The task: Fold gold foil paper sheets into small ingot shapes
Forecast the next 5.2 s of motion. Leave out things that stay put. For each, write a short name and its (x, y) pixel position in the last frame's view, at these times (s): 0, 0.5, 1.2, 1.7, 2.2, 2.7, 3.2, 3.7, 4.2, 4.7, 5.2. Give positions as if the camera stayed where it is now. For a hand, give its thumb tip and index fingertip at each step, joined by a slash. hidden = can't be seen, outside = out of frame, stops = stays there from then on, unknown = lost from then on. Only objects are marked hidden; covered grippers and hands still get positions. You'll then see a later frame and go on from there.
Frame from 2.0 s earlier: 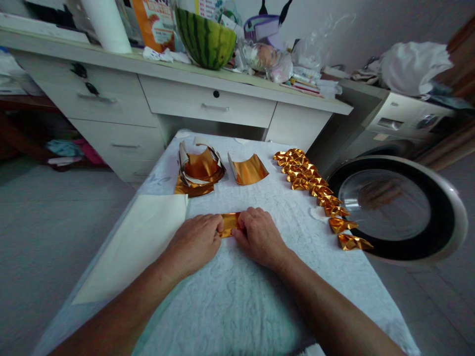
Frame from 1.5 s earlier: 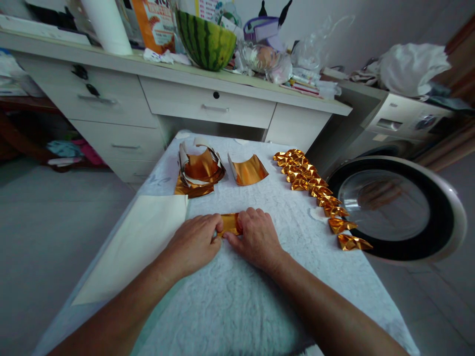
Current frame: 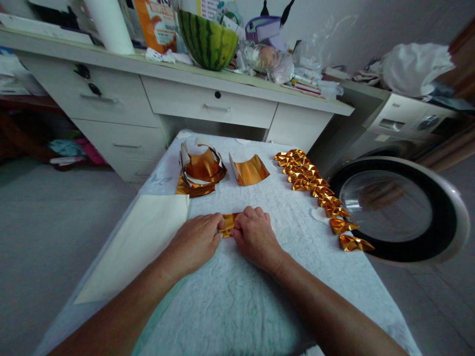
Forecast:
left hand: (217, 233)/(221, 235) (217, 233)/(220, 233) (217, 233)/(221, 233) (218, 232)/(221, 232) (223, 231)/(221, 233) (220, 233)/(221, 233) (220, 233)/(221, 233) (220, 234)/(221, 232) (219, 234)/(220, 234) (219, 234)/(220, 232) (220, 233)/(223, 213)
right hand: (231, 231)/(237, 230) (231, 231)/(236, 230) (231, 230)/(237, 230) (231, 229)/(237, 231) (230, 229)/(236, 227) (230, 229)/(233, 224) (226, 229)/(235, 222) (238, 230)/(239, 202) (255, 229)/(255, 196) (265, 229)/(258, 197) (254, 225)/(255, 214)

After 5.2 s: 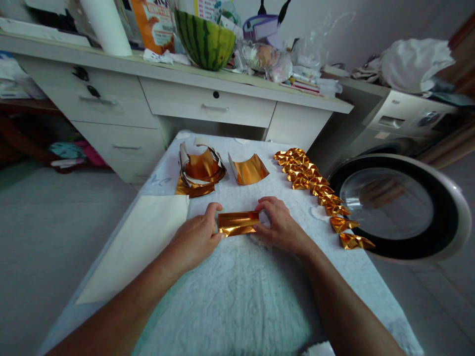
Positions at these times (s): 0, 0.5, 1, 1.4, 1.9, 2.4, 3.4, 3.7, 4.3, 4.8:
gold foil paper sheet: (238, 223) (239, 225) (240, 216) (240, 221) (239, 221) (239, 224) (226, 216) (239, 208) (240, 218) (238, 230)
left hand: (220, 232)/(223, 212) (220, 233)/(221, 224) (227, 217)/(223, 220) (228, 214)/(227, 212) (222, 212)/(217, 204) (232, 223)/(237, 218) (227, 215)/(223, 227) (227, 214)/(224, 223) (224, 215)/(219, 205) (222, 231)/(225, 233)
right hand: (254, 225)/(255, 213) (256, 226)/(256, 227) (258, 215)/(259, 217) (258, 213)/(260, 214) (254, 216)/(260, 216) (244, 219)/(244, 218) (248, 215)/(248, 215) unknown

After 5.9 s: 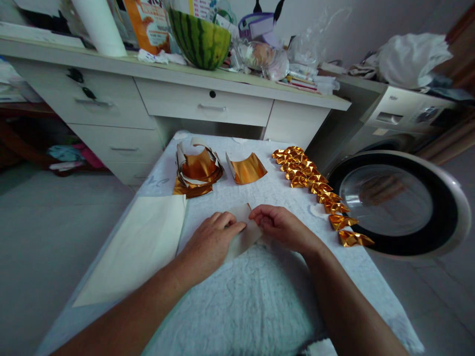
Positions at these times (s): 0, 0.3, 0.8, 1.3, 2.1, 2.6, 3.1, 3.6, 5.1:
gold foil paper sheet: (240, 234) (240, 235) (240, 236) (240, 224) stops
left hand: (229, 236)/(246, 229) (229, 235)/(246, 231) (229, 235)/(246, 230) (238, 236)/(239, 236) (234, 232)/(245, 224) (232, 235)/(250, 226) (231, 235)/(249, 225) (231, 231)/(249, 222) (233, 233)/(248, 226)
right hand: (262, 226)/(250, 224) (261, 235)/(250, 236) (259, 241)/(255, 246) (253, 226)/(255, 229) (252, 225)/(251, 216) (253, 224)/(251, 216) (257, 222)/(257, 211) (256, 220)/(255, 212) (255, 221)/(252, 215)

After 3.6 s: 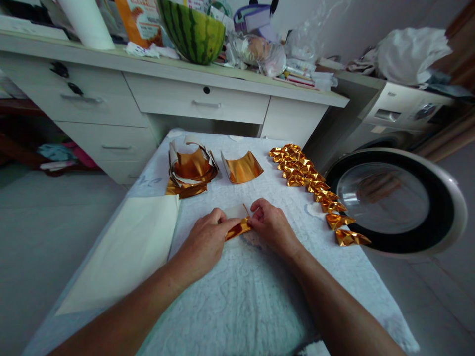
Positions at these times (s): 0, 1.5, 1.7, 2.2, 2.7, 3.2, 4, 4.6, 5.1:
left hand: (226, 231)/(245, 221) (228, 233)/(244, 226) (226, 234)/(244, 227) (224, 234)/(245, 223) (224, 234)/(244, 226) (224, 234)/(241, 229) (216, 227)/(219, 230) (221, 233)/(224, 231) (219, 237)/(224, 230)
right hand: (252, 220)/(251, 212) (251, 221)/(248, 215) (251, 221)/(248, 214) (251, 220)/(247, 214) (250, 220)/(248, 211) (250, 220)/(242, 225) (237, 225)/(240, 222) (224, 229)/(239, 220) (231, 229)/(241, 220)

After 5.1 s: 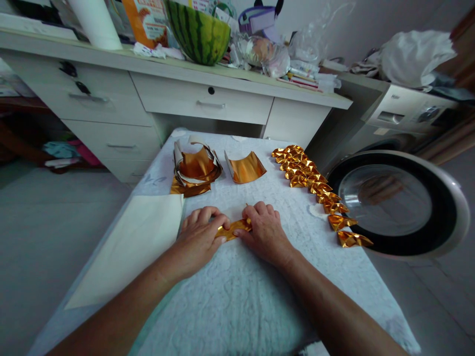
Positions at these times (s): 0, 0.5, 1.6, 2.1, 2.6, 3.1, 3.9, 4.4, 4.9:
left hand: (222, 236)/(227, 230) (220, 236)/(227, 230) (224, 236)/(227, 229) (216, 240)/(225, 226) (215, 240)/(223, 233) (210, 241)/(223, 233) (226, 235)/(231, 231) (219, 221)/(225, 225) (215, 217)/(220, 224)
right hand: (234, 229)/(244, 220) (253, 226)/(245, 219) (237, 229)/(245, 216) (228, 233)/(244, 215) (252, 226)/(257, 197) (256, 220)/(257, 205) (251, 230)/(243, 224) (257, 222)/(251, 222) (251, 227)/(242, 229)

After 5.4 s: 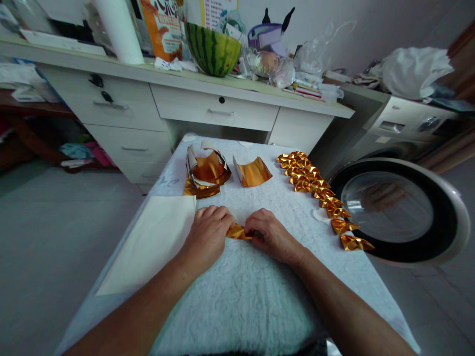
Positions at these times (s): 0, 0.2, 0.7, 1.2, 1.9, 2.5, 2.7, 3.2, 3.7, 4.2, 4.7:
left hand: (222, 228)/(233, 231) (235, 241)/(243, 236) (240, 237)/(237, 244) (240, 240)/(238, 244) (239, 233)/(238, 242) (237, 234)/(236, 243) (237, 234)/(236, 243) (237, 233)/(236, 241) (235, 233)/(238, 237) (235, 237)/(242, 236) (236, 239)/(241, 235)
right hand: (255, 236)/(247, 238) (250, 236)/(247, 239) (252, 237)/(250, 237) (250, 238)/(250, 239) (247, 234)/(248, 237) (247, 233)/(249, 237) (248, 233)/(249, 237) (248, 233)/(249, 237) (248, 233)/(248, 236) (248, 234)/(248, 227) (239, 234)/(247, 218)

